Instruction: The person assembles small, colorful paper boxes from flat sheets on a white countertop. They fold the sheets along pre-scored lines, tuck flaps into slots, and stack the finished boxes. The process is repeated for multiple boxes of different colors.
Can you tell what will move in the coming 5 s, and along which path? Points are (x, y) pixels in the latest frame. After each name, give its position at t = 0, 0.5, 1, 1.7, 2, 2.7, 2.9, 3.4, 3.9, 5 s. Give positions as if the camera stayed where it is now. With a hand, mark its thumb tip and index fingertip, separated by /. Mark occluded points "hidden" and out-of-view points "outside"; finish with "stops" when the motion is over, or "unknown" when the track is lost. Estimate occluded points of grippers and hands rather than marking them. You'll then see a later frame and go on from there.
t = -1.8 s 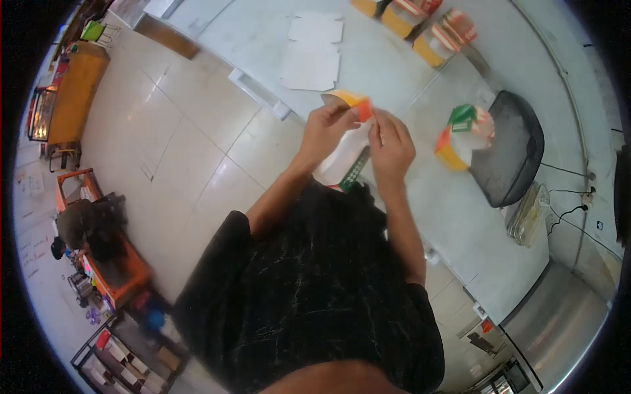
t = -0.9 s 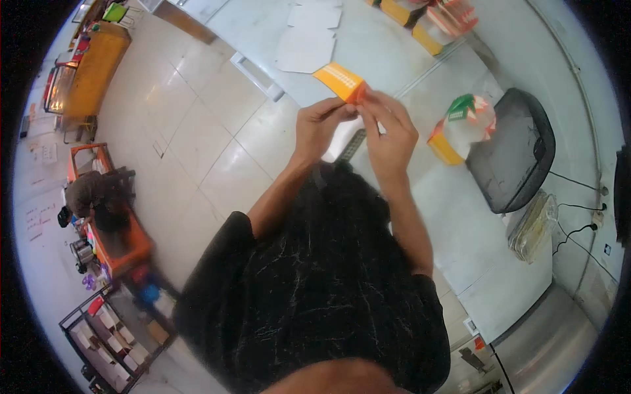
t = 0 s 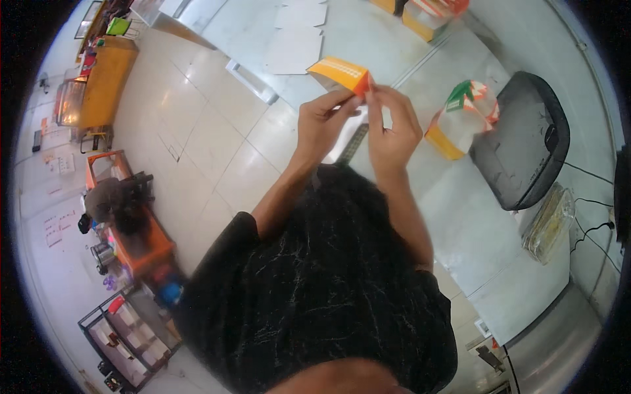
folded yellow, orange and green paper box: (350, 120) (329, 134) (305, 110) (342, 80) (357, 140) (361, 157) (403, 148) (474, 119) (478, 102) (478, 93)
left hand: (355, 100)/(359, 89) (343, 108)/(344, 97) (325, 108)/(327, 93) (319, 117)/(326, 112) (313, 150)/(318, 157) (371, 102)/(360, 110) (410, 85)/(401, 94) (456, 94)/(453, 95) (456, 89)/(453, 81) (460, 80)/(457, 79)
right hand: (371, 98)/(376, 92) (357, 103)/(358, 96) (333, 104)/(333, 96) (406, 101)/(397, 84) (417, 99)/(395, 82) (392, 132)/(386, 128) (425, 145)/(422, 139) (495, 122)/(494, 121) (496, 110)/(496, 112) (490, 108)/(489, 109)

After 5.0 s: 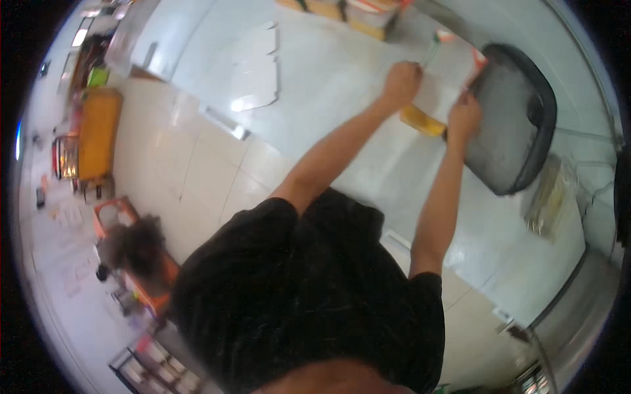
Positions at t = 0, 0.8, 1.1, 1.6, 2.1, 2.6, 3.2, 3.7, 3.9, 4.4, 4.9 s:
folded yellow, orange and green paper box: (444, 81) (437, 94) stops
stack of flat white-backed box sheets: (255, 68) (255, 68) (262, 71) (268, 74) (286, 81) (315, 107) (320, 108) (327, 101) (327, 100) (312, 124) (321, 118)
left hand: (422, 72)/(419, 71) (390, 99)/(386, 86) (251, 105)/(244, 102) (256, 111)/(255, 114) (275, 122)/(275, 126) (303, 146)/(302, 138) (313, 156)/(313, 148) (319, 132)/(309, 122) (320, 137)/(315, 125) (295, 178)/(305, 167) (297, 165)/(311, 138)
right hand: (461, 93)/(460, 94) (466, 120)/(476, 122) (327, 102)/(334, 96) (298, 100)/(306, 106) (321, 119)/(324, 123) (320, 166)/(323, 147) (328, 156)/(329, 151) (337, 135)/(360, 123) (337, 139)/(360, 121) (344, 164)/(326, 147) (342, 164)/(338, 148)

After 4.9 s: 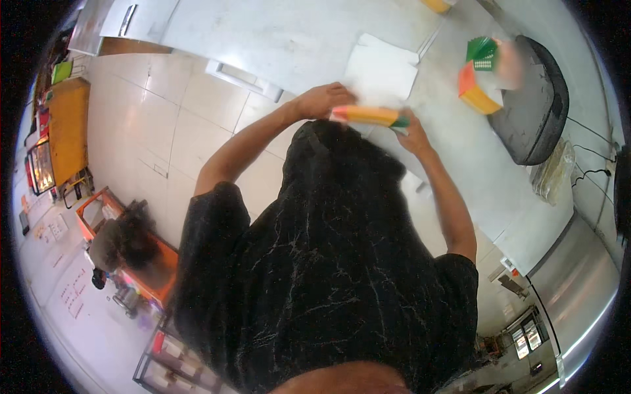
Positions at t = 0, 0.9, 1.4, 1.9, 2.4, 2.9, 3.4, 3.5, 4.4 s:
stack of flat white-backed box sheets: (378, 80) (389, 76) (389, 76) (386, 79) (385, 79) (372, 126) (370, 132) (370, 129) (382, 93)
left hand: (345, 128)/(357, 98) (353, 94)/(355, 81) (362, 81)/(351, 77) (363, 84)/(348, 79) (356, 100)/(354, 91) (332, 151)/(342, 144) (334, 137)/(350, 128) (335, 136)/(349, 127) (355, 107)/(343, 101)
right hand: (390, 127)/(386, 111) (399, 111)/(403, 108) (404, 93)/(405, 100) (396, 97)/(410, 106) (392, 117)/(409, 112) (396, 156)/(389, 142) (392, 159)/(387, 143) (388, 159)/(386, 144) (388, 120)/(409, 116)

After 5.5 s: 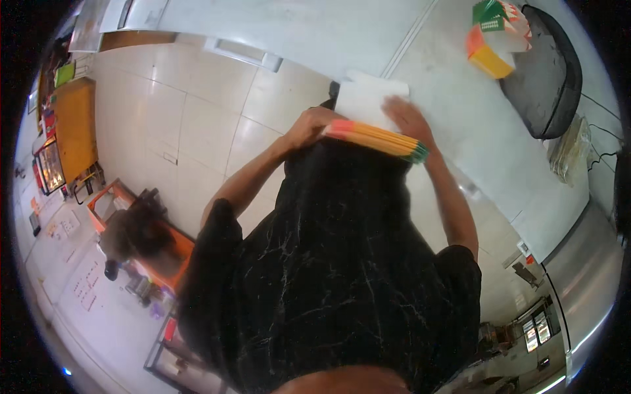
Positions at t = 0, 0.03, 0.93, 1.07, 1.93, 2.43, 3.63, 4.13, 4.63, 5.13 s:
stack of flat white-backed box sheets: (374, 118) (373, 117) (383, 95) (375, 103) (384, 47) (379, 58) (379, 72) (395, 58) (370, 34) (362, 45)
left hand: (338, 135)/(345, 120) (338, 137)/(345, 119) (350, 75)/(348, 54) (353, 53)/(353, 48) (381, 14)/outside (380, 11)/(380, 6) (377, 38)/(388, 25) (390, 7)/(392, 3) outside (306, 28)/(299, 33)
right hand: (391, 128)/(387, 105) (389, 128)/(385, 106) (399, 108)/(396, 88) (403, 95)/(398, 74) (414, 12)/(412, 1) (403, 14)/(400, 10) (394, 54)/(401, 27) (428, 21)/(438, 17) (409, 49)/(418, 44) (407, 52)/(411, 52)

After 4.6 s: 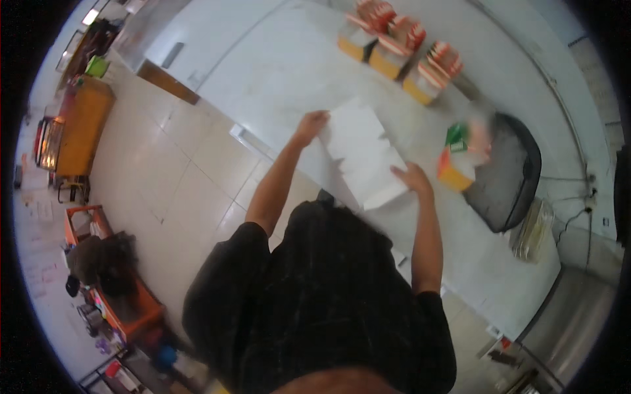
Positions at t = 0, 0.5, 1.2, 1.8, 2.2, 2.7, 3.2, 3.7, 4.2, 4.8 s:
stack of flat white-backed box sheets: (363, 154) (355, 163) (358, 159) (351, 162) (349, 171) (349, 175) (344, 173) stops
left hand: (328, 116)/(328, 114) (314, 140)/(306, 143) (325, 144)/(335, 154) (310, 145)/(309, 154) (311, 147)/(301, 149) (370, 178)/(377, 161) (368, 177)/(376, 162) (370, 179)/(379, 167) (360, 170)/(369, 160) (355, 162)/(368, 159)
right hand: (392, 169)/(399, 164) (389, 171)/(393, 171) (400, 161)/(385, 163) (390, 157)/(399, 154) (385, 177)/(385, 164) (388, 182)/(388, 169) (392, 186)/(389, 179) (386, 207)/(387, 191) (379, 201)/(385, 194) (379, 200)/(385, 193)

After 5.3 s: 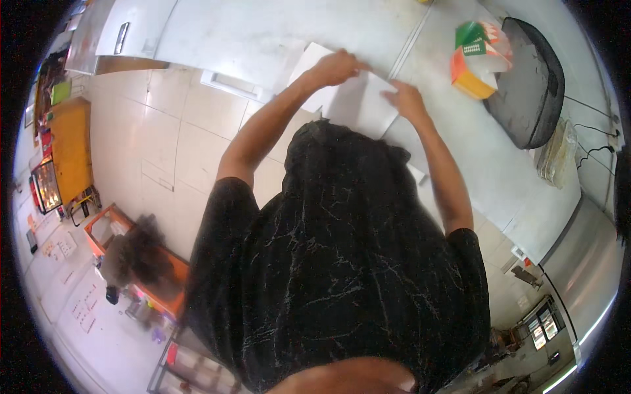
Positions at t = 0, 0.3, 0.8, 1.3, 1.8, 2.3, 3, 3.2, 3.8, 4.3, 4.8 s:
stack of flat white-backed box sheets: (340, 91) (339, 92) (335, 92) (338, 95) (340, 95) (339, 95) (336, 96) (334, 96) (339, 98) (352, 92) (355, 95)
left hand: (355, 75)/(368, 69) (354, 73)/(361, 68) (349, 73)/(356, 71) (357, 85)/(362, 80) (355, 84)/(362, 81) (359, 80)/(365, 76) (353, 94)/(362, 89) (349, 96)/(362, 89) (349, 111)/(360, 93) (364, 70)/(367, 59) (366, 76)/(373, 61)
right hand: (381, 94)/(389, 84) (382, 94)/(385, 90) (381, 94)/(381, 87) (381, 98)/(385, 90) (392, 99)/(395, 91) (384, 93)/(384, 79) (384, 108)/(379, 99) (382, 109)/(377, 97) (371, 126)/(378, 102) (364, 137)/(365, 114) (382, 137)/(393, 116)

